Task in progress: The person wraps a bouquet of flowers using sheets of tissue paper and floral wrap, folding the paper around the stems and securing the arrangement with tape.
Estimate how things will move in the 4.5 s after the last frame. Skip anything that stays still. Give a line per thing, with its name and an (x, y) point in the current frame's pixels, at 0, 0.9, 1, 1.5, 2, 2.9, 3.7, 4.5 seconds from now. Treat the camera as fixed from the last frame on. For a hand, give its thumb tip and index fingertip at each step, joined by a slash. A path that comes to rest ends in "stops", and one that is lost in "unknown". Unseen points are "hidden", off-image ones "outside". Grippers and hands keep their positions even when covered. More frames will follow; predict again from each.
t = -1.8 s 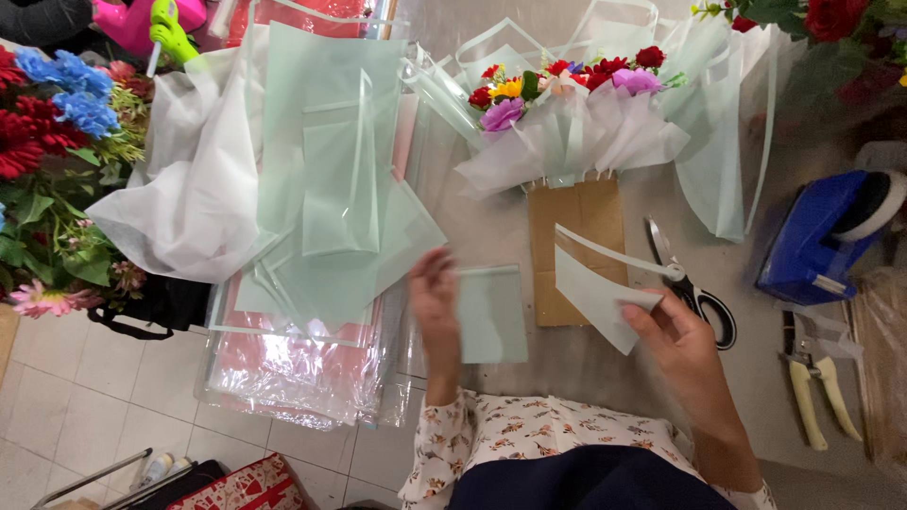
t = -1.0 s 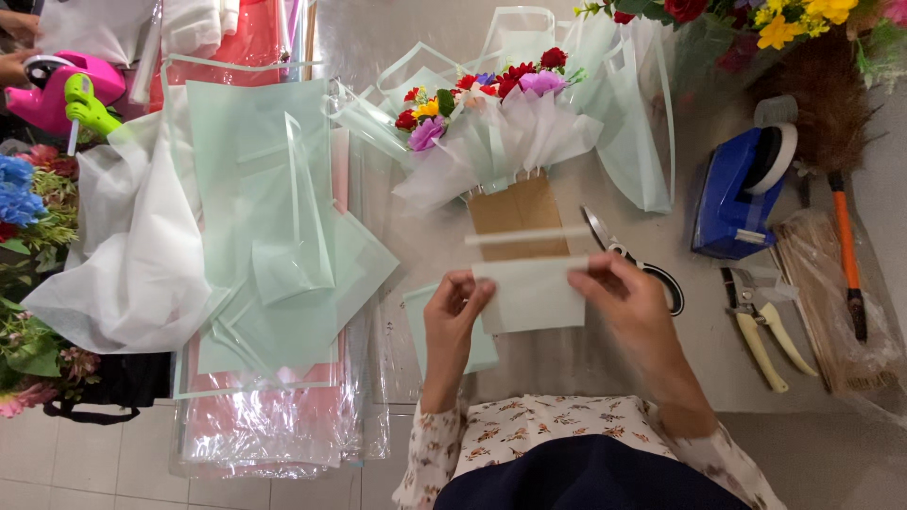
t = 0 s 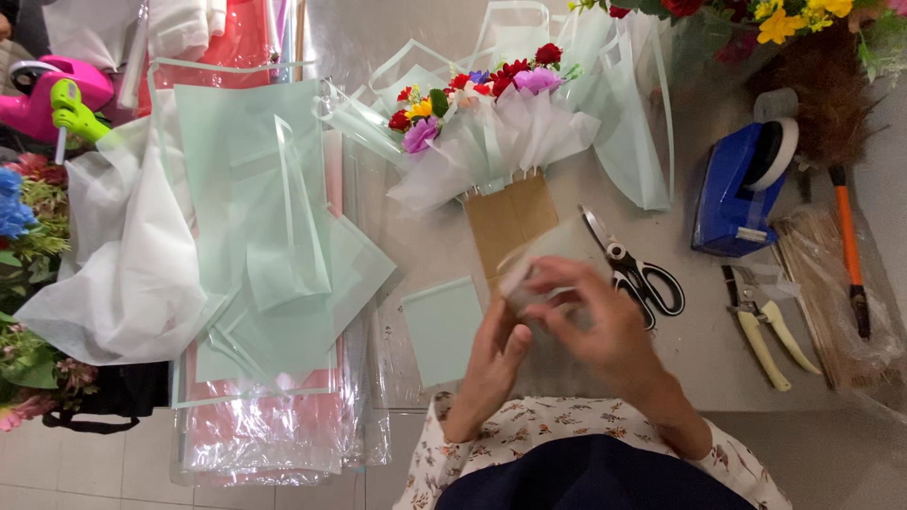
small pale green floral wrap piece with border strip: (536, 269) (528, 283) (528, 275) (522, 287) (531, 278) (520, 283) (534, 292) (535, 305)
left hand: (524, 328)/(530, 268) (496, 292)/(488, 290) (497, 280)/(486, 287) (529, 304)/(514, 310) (520, 303)/(515, 279) (523, 304)/(519, 303) (531, 309)/(523, 306) (533, 314)/(527, 313)
right hand: (533, 312)/(536, 266) (569, 279)/(580, 274) (569, 268)/(582, 269) (532, 306)/(535, 303) (543, 302)/(546, 284) (538, 307)/(532, 299) (550, 311)/(543, 307) (553, 309)/(541, 310)

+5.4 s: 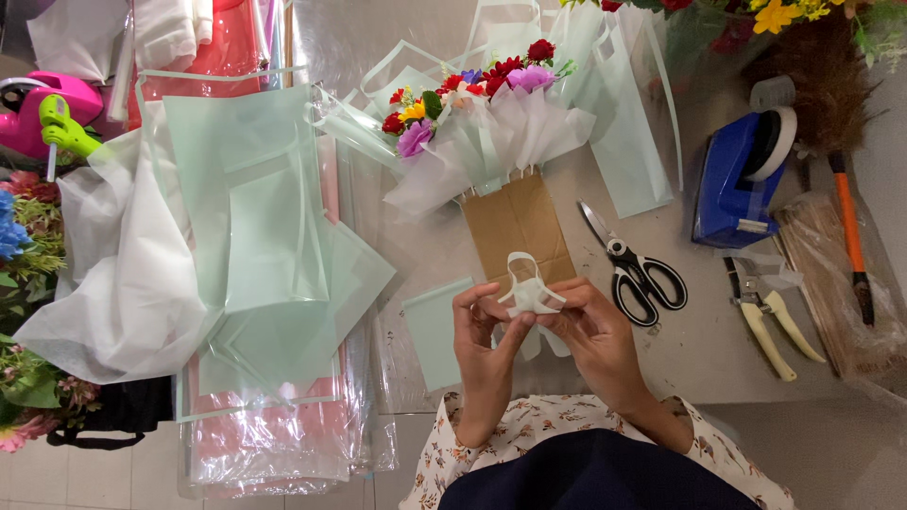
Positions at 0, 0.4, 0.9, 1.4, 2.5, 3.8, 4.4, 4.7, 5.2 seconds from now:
small pale green floral wrap piece with border strip: (530, 295) (528, 293) (537, 283) (539, 283) (567, 327) (555, 309) (518, 295) (517, 271) (532, 268)
left hand: (529, 315)/(497, 287) (529, 309)/(509, 288) (562, 324)/(539, 301) (549, 323)/(534, 319) (535, 342)/(521, 348) (558, 344)/(542, 345) (544, 330)/(529, 338) (545, 303)/(526, 317) (544, 310)/(529, 308)
right hand: (542, 318)/(544, 309) (538, 308)/(557, 276) (542, 283)/(577, 255) (543, 293)/(577, 252) (576, 321)/(581, 323) (540, 318)/(541, 310) (605, 258)/(597, 221) (540, 310)/(535, 287) (544, 301)/(546, 302)

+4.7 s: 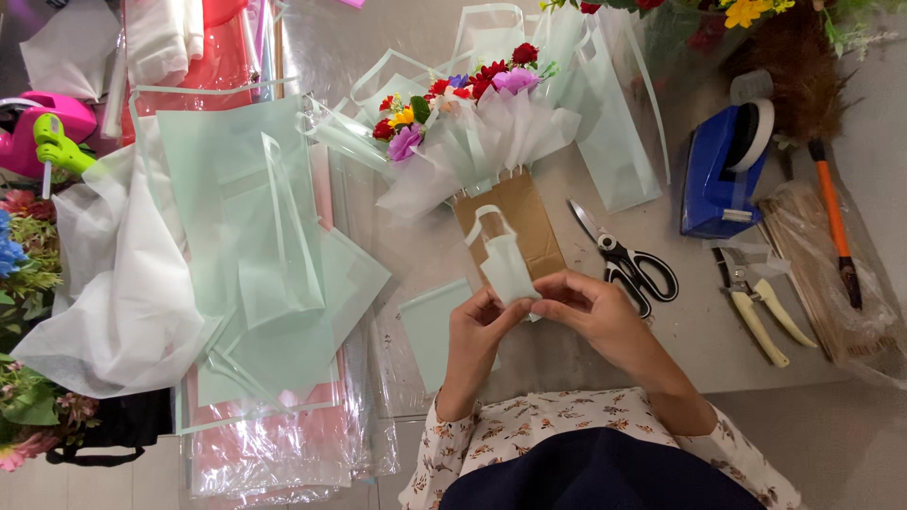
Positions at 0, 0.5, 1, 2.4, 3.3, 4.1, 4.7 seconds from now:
small pale green floral wrap piece with border strip: (507, 269) (523, 266) (528, 264) (546, 303) (543, 298) (538, 273) (528, 275)
left hand: (536, 299)/(518, 314) (536, 306)/(522, 305) (534, 305)/(526, 298) (527, 344)/(527, 343) (540, 342)/(531, 343) (536, 309)/(537, 315) (535, 318)/(521, 285)
right hand: (531, 306)/(526, 284) (536, 297)/(538, 298) (534, 296)/(545, 299) (572, 291)/(574, 279) (569, 251)/(553, 235) (543, 309)/(552, 298) (538, 314)/(542, 300)

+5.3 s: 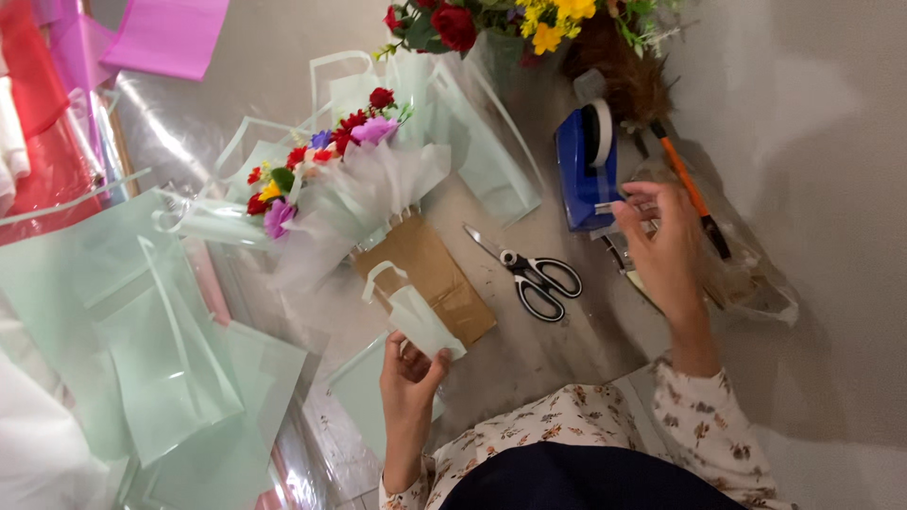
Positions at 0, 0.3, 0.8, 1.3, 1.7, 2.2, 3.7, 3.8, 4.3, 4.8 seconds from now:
small pale green floral wrap piece with border strip: (419, 322) (414, 305) (408, 294) (401, 284) (394, 266) (421, 265) (440, 295) (437, 287) (381, 222) (370, 205)
piece of clear tape: hidden hidden (597, 232) (597, 232) (580, 252) (452, 295) hidden hidden hidden hidden
left hand: (443, 349)/(423, 339) (438, 333)/(420, 324) (433, 320)/(416, 318) (435, 310)/(403, 332) (431, 294)/(411, 284) (459, 297)/(424, 276) (450, 331)/(426, 312) (442, 320)/(418, 305) (393, 256)/(365, 239) (369, 245)/(351, 228)
right hand: (616, 205)/(626, 190) (606, 205)/(605, 203) (614, 218)/(614, 226) (605, 226)/(610, 223) (584, 256)/(587, 248) (476, 314)/(465, 298) (464, 333)/(463, 280) (461, 314)/(459, 272) (400, 263)/(406, 243) (386, 230)/(397, 223)

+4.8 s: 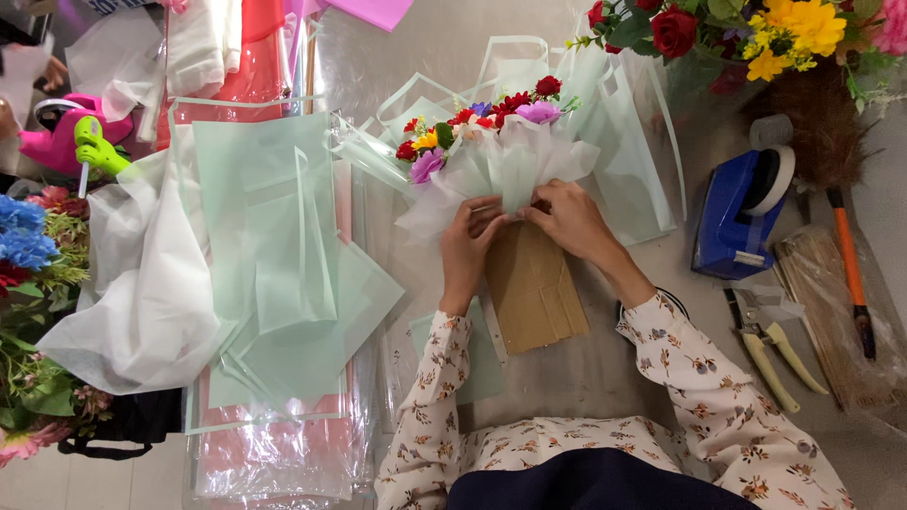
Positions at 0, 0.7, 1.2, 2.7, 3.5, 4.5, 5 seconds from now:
small pale green floral wrap piece with border strip: (516, 181) (503, 181) (500, 178) (502, 171) (507, 177) (530, 173) (519, 108)
left hand: (505, 217)/(493, 196) (513, 242)/(515, 216) (518, 239)/(513, 214) (494, 234)/(494, 199) (492, 155)/(492, 138) (479, 179)/(481, 164) (469, 167)/(482, 163)
right hand: (520, 209)/(531, 207) (523, 197)/(533, 198) (522, 199)/(528, 192) (521, 196)/(534, 201) (524, 198)/(533, 195) (521, 203)/(533, 199) (505, 147)/(496, 134)

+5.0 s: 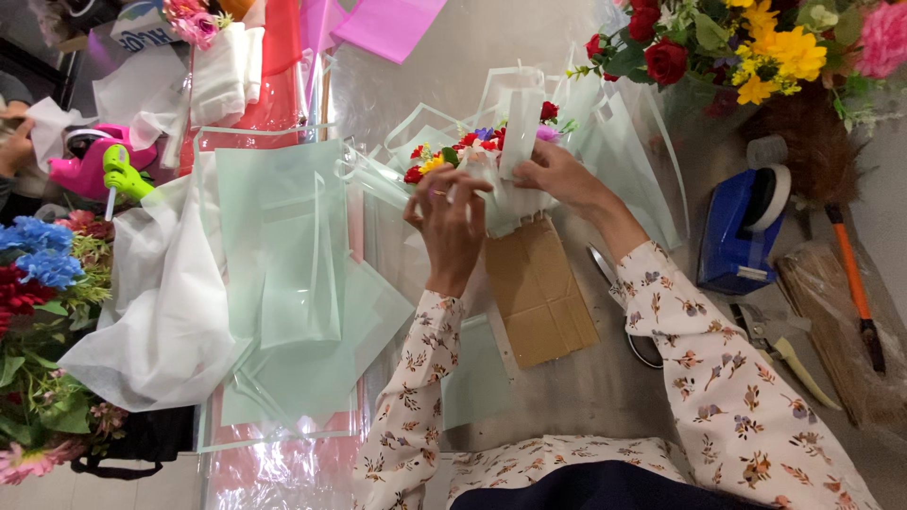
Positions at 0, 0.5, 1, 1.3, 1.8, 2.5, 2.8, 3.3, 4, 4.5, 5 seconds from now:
small pale green floral wrap piece with border strip: (520, 135) (526, 191) (508, 201) (506, 199) (502, 196) stops
left hand: (474, 190)/(486, 186) (497, 185)/(495, 172) (487, 161)/(475, 155) (491, 167)/(477, 158) (508, 249)/(515, 234) (512, 247)/(517, 232) stops
right hand: (508, 171)/(499, 159) (521, 218)/(529, 210) (514, 223)/(532, 215) (515, 220)/(534, 219) (517, 217)/(535, 216) (525, 220)/(530, 210) (524, 221)/(534, 211) (530, 215)/(540, 206) (530, 212)/(537, 204) (533, 190)/(529, 142) (482, 157)/(495, 144)

